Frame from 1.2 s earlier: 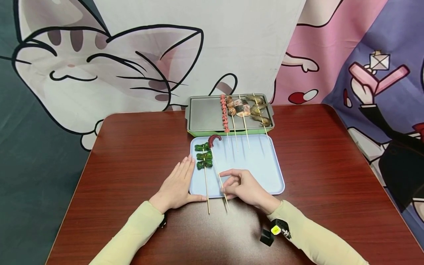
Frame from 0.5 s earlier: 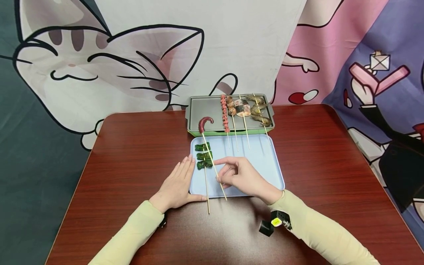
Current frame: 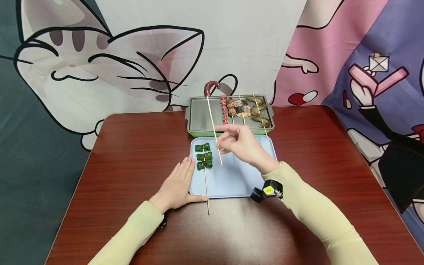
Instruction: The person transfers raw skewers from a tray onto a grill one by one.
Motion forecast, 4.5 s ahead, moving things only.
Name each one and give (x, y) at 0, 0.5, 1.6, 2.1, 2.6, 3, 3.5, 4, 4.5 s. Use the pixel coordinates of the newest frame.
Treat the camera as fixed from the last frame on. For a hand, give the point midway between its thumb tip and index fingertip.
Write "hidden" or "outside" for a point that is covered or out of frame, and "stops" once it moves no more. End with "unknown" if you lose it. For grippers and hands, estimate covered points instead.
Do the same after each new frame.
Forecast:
red octopus tentacle skewer: (207, 91) (207, 99) (210, 104) stops
green pepper skewer: (205, 157) (205, 157) (205, 157) (205, 157) (205, 157) (205, 157) (203, 156) (204, 154) (195, 153)
right hand: (215, 136) (212, 129) (216, 143) (211, 173) (206, 184) (205, 185) (207, 184) (208, 183) (204, 185)

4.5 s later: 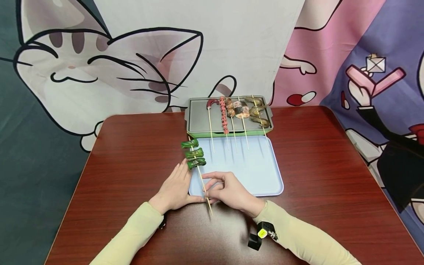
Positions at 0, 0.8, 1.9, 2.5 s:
green pepper skewer: (194, 154) (200, 108) (198, 105) hidden
right hand: (203, 186) (204, 144) (198, 124) unknown

